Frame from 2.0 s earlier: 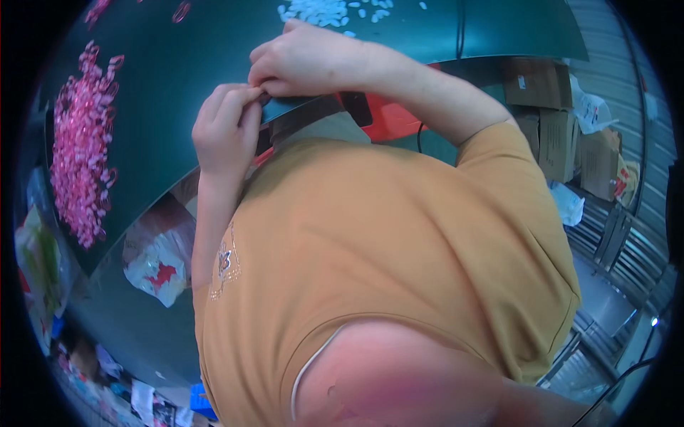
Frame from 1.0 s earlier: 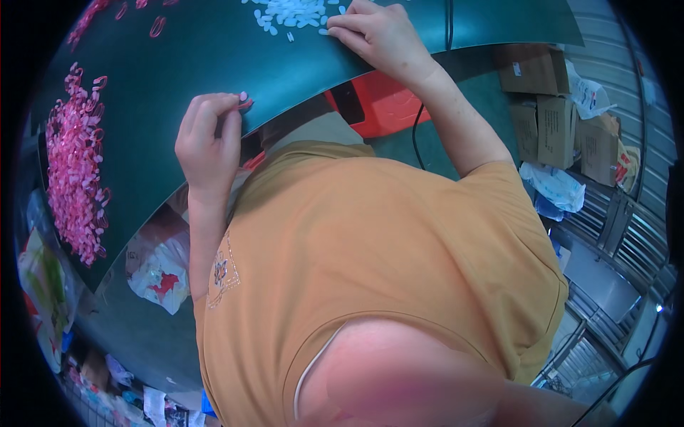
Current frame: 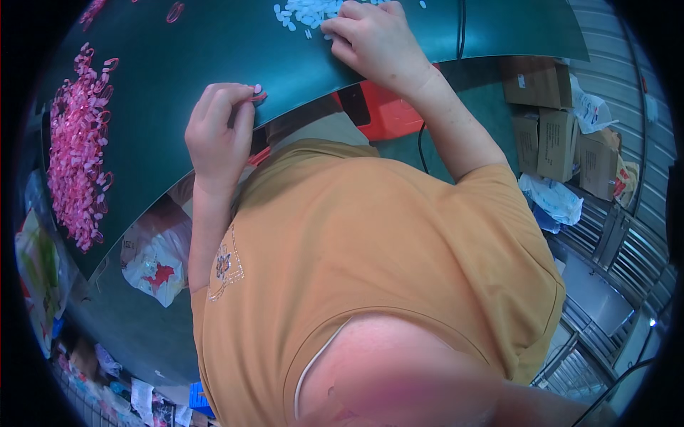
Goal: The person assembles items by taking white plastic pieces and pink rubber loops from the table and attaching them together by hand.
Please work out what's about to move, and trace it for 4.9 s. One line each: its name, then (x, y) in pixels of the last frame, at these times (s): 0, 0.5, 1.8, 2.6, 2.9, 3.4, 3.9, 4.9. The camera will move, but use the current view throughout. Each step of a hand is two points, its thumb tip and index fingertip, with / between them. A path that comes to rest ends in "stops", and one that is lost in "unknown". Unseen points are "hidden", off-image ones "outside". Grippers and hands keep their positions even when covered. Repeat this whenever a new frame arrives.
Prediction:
white plastic piece: (327, 36) hidden hidden (264, 95) (266, 94) hidden hidden hidden
right hand: (328, 41)/(332, 36) (318, 39)/(325, 34) (280, 80)/(277, 77) (272, 95)/(268, 90) (274, 93)/(267, 87) (276, 95)/(274, 89) (280, 95)/(281, 91) (278, 95)/(271, 94)

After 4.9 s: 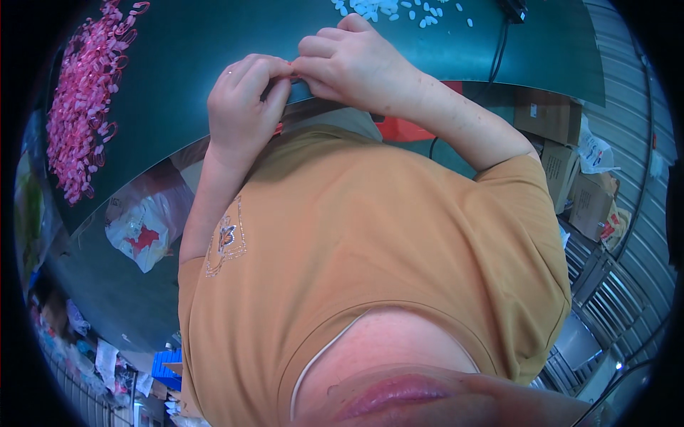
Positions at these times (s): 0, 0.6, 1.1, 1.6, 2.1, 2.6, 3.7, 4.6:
pink rubber loop: (293, 74) (159, 68) hidden hidden hidden hidden hidden hidden
pink rubber loop: hidden outside (195, 5) (293, 94) (279, 89) (278, 84) (270, 87) (261, 91)
white plastic piece: hidden (338, 44) (338, 44) (338, 44) (338, 44) (327, 50) hidden (258, 84)
left hand: (283, 74)/(284, 70) (153, 70)/(152, 65) (161, 63)/(160, 46) (271, 101)/(284, 87) (269, 82)/(280, 66) (265, 77)/(278, 67) (260, 80)/(263, 71) (253, 93)/(254, 91)
right hand: (311, 77)/(304, 75) outside (211, 4)/(208, 3) (302, 82)/(281, 101) (341, 58)/(338, 49) (329, 53)/(333, 49) (297, 108)/(289, 101) (267, 82)/(264, 77)

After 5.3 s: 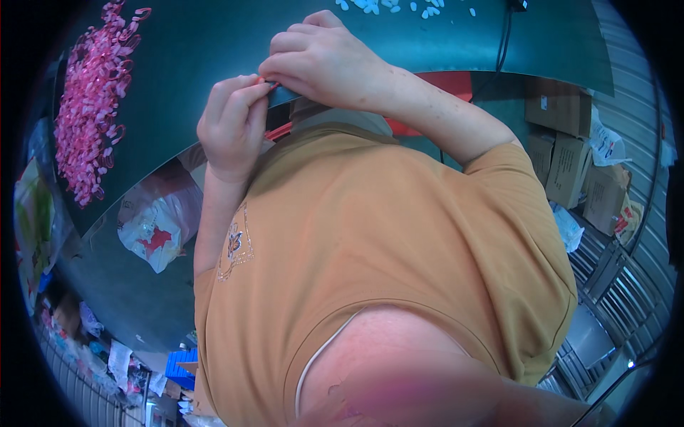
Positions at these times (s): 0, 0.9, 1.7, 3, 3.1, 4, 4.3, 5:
right hand: (274, 80)/(269, 76) (273, 76)/(271, 73) (273, 87)/(276, 83) (309, 53)/(306, 44) (297, 64)/(294, 55) (282, 87)/(281, 82) stops

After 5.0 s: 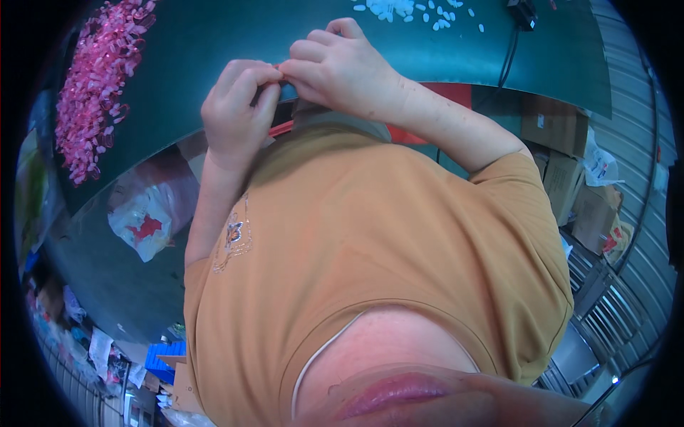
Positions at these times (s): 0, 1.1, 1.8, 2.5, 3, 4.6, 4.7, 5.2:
pink rubber loop: (281, 76) (166, 54) stops
pink rubber loop: hidden (260, 32) (286, 63) (277, 67) (272, 70) (269, 71) (271, 71) hidden
white plastic piece: hidden hidden hidden (314, 8) (273, 59) (269, 64) (271, 64) hidden
left hand: (272, 79)/(274, 75) (234, 46)/(235, 29) (278, 62)/(284, 49) (266, 65)/(268, 57) (263, 70)/(263, 65) (259, 75)/(259, 69) (259, 75)/(260, 69) unknown
right hand: (297, 84)/(295, 78) (278, 35)/(266, 29) outside (320, 8)/(322, 5) (278, 58)/(274, 53) (352, 16)/(358, 14) (354, 16)/(363, 13) (362, 12)/(375, 10)

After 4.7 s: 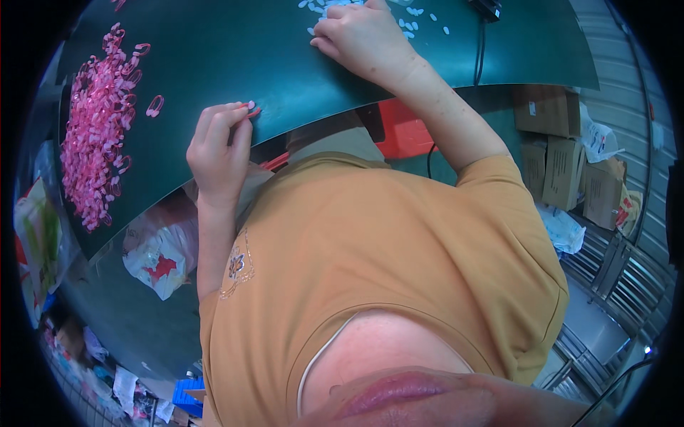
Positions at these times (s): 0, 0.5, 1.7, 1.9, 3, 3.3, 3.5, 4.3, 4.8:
white plastic piece: hidden hidden hidden (274, 90) hidden hidden hidden (259, 109) hidden
right hand: (321, 44)/(329, 39) (327, 38)/(340, 34) (290, 93)/(283, 90) (277, 88)/(264, 87) (267, 109)/(256, 110) (267, 104)/(254, 106) (268, 106)/(254, 108) (267, 109)/(258, 105) (273, 115)/(263, 110)

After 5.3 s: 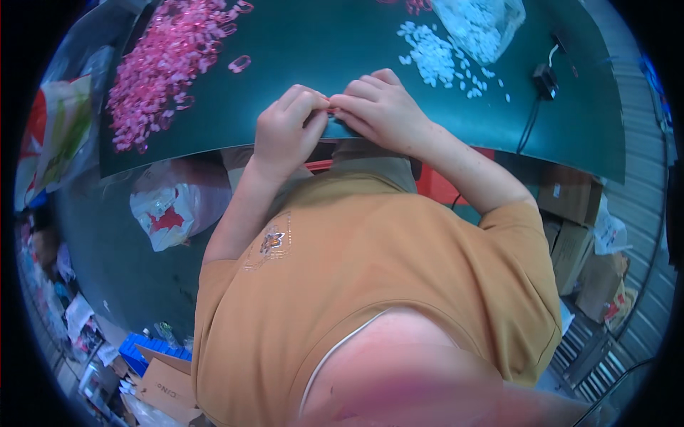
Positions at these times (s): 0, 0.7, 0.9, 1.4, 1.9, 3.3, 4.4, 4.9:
pink rubber loop: (330, 108) (190, 73) hidden hidden hidden hidden hidden hidden
bunch of pink rubber loops: hidden outside outside outside outside outside (328, 6) (328, 6)
left hand: (320, 106)/(320, 102) (189, 76)/(189, 68) (189, 69)/(189, 60) (182, 76)/(164, 62) (143, 116)/(118, 111) (128, 129)/(114, 124) (216, 92)/(218, 82) (333, 85)/(346, 64)
right hand: (341, 115)/(335, 107) (347, 116)/(338, 109) (347, 114)/(339, 109) (353, 97)/(349, 88) (363, 87)/(360, 64) outside (408, 3)/(380, 0) (437, 80)/(420, 63)

